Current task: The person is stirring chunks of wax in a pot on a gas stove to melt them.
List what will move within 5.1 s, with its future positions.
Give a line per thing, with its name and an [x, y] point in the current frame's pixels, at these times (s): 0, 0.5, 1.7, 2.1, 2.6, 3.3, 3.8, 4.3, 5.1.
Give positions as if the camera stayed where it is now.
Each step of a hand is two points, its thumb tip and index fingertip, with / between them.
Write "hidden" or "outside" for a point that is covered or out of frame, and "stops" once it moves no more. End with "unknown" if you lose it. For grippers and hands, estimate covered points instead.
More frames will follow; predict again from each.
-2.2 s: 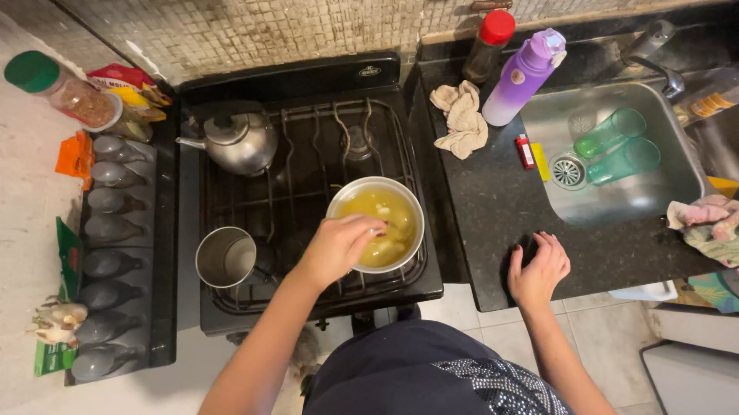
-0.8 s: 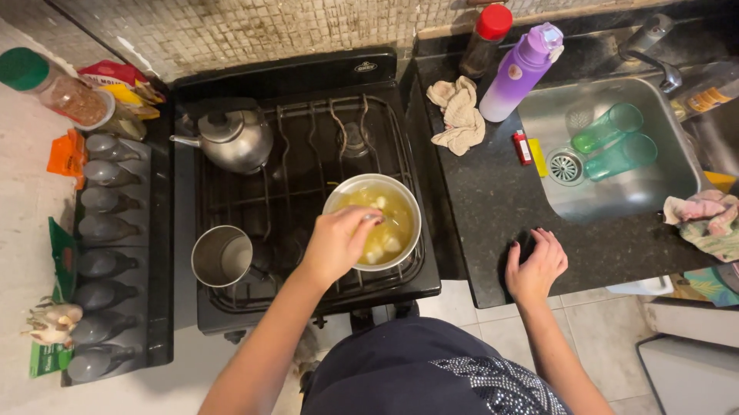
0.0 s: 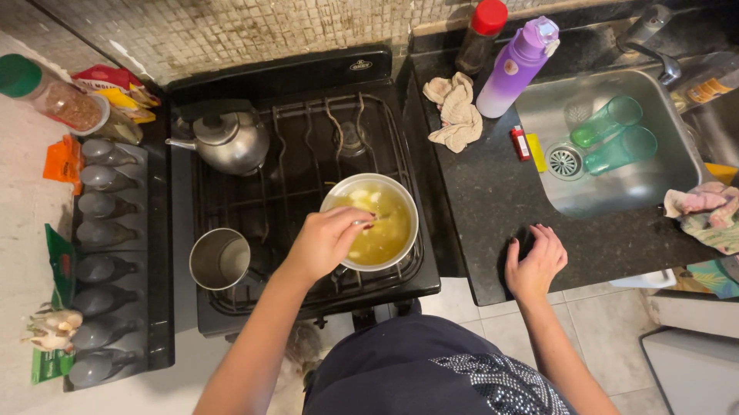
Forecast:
metal table knife: [372, 219] [345, 211] [359, 239] [353, 218] [367, 243] [360, 238] [360, 206] [357, 223] [377, 231]
left hand: [361, 224]/[369, 217] [336, 218]/[343, 212] [350, 239]/[356, 235] [347, 220]/[354, 217] [365, 241]/[367, 238] [355, 241]/[361, 235] [357, 207]/[360, 200] [356, 225]/[360, 220] [378, 237]/[368, 234]
right hand: [514, 242]/[533, 227] [515, 241]/[533, 226] [514, 242]/[532, 227] [515, 242]/[533, 227] [514, 242]/[533, 227] [514, 241]/[533, 227] [514, 242]/[534, 227] [515, 242]/[534, 227] [377, 244]/[377, 222]

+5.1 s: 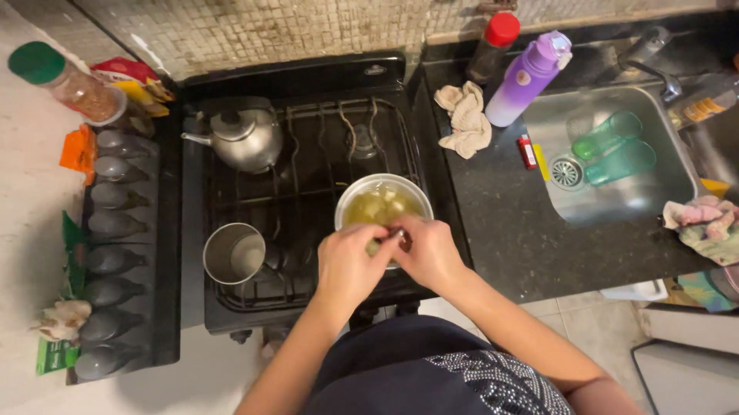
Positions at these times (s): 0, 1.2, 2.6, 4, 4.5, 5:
metal table knife: [394, 234] [404, 209] [388, 225] [382, 251] [405, 211] [400, 225]
left hand: [396, 239]/[385, 237] [343, 282]/[334, 270] [348, 286]/[339, 275] stops
right hand: [392, 246]/[393, 224] [414, 214]/[410, 209] [390, 228]/[388, 224] [386, 254]/[387, 251] [404, 218]/[406, 211] [407, 232]/[405, 226]

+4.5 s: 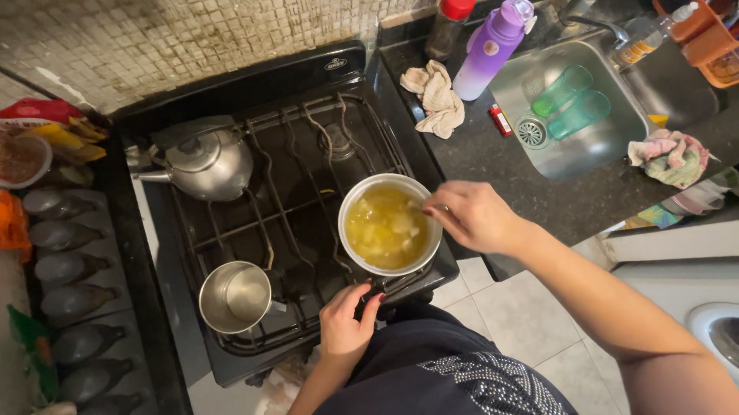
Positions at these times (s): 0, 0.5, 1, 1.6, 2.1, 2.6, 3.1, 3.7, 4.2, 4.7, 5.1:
metal table knife: [430, 207] [426, 223] [410, 254] [426, 232] [423, 216] [430, 247] [413, 240] [429, 215] [424, 228] [416, 261] [423, 224]
right hand: [430, 214]/[430, 207] [435, 228]/[431, 223] [416, 257]/[412, 252] [429, 234]/[426, 228] [423, 220]/[419, 216] [438, 251]/[433, 245] [414, 246]/[410, 240] [436, 220]/[432, 214] [433, 231]/[431, 226] [426, 265]/[423, 259] [430, 231]/[427, 225]

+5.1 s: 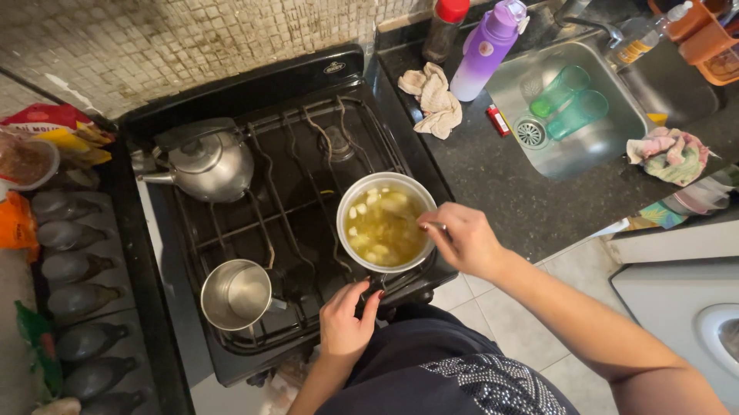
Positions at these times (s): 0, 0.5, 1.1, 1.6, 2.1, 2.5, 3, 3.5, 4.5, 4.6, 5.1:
metal table knife: [420, 221] [411, 223] [404, 250] [424, 246] [412, 216] [426, 251] [423, 209] [436, 231] [435, 205] [429, 200] [421, 247]
right hand: [427, 228]/[424, 223] [415, 227]/[412, 223] [402, 256]/[400, 250] [430, 248]/[428, 243] [414, 218]/[410, 213] [430, 257]/[427, 253] [429, 217]/[427, 211] [442, 236]/[439, 229] [441, 213]/[438, 206] [437, 209]/[434, 202] [438, 243]/[434, 239]

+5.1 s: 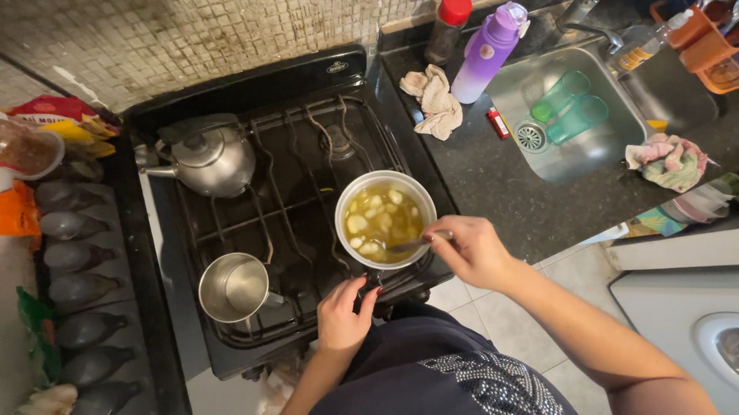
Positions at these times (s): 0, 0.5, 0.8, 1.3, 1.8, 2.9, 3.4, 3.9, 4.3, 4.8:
metal table knife: [416, 242] [426, 220] [409, 234] [399, 182] [423, 244] [425, 232] [418, 209] [424, 234] [426, 207] [444, 210]
left hand: [377, 289]/[363, 280] [376, 289]/[363, 280] [382, 289]/[367, 280] [380, 284]/[366, 278] [377, 284]/[362, 278] [379, 285]/[365, 277] [386, 281]/[385, 287] [390, 284]/[389, 293] stops
right hand: [432, 238]/[429, 234] [431, 223]/[429, 217] [421, 236]/[416, 232] [398, 176]/[397, 172] [431, 246]/[423, 242] [435, 232]/[427, 228] [425, 210]/[418, 205] [435, 231]/[429, 227] [435, 207]/[429, 204] [464, 201]/[464, 197]

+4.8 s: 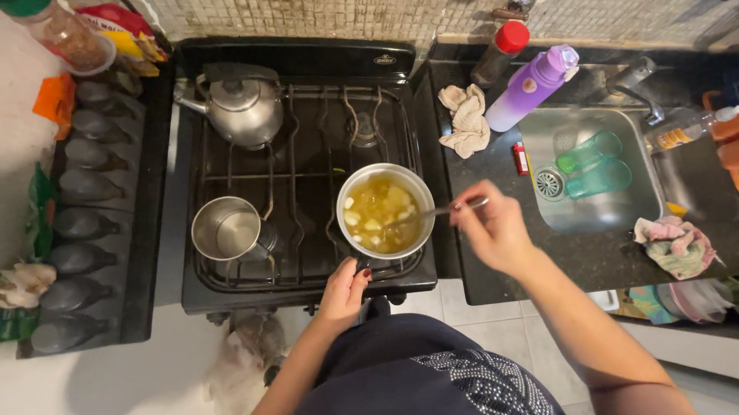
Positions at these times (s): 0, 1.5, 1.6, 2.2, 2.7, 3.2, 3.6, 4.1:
metal table knife: [434, 212] [426, 189] [423, 191] [417, 191] [403, 201] [417, 185] [417, 227] [422, 205]
right hand: [455, 208]/[458, 205] [429, 188]/[442, 181] [429, 191]/[441, 183] [418, 190]/[430, 179] [399, 203]/[412, 194] [416, 186]/[431, 174] [428, 222]/[430, 219] [426, 205]/[427, 200]

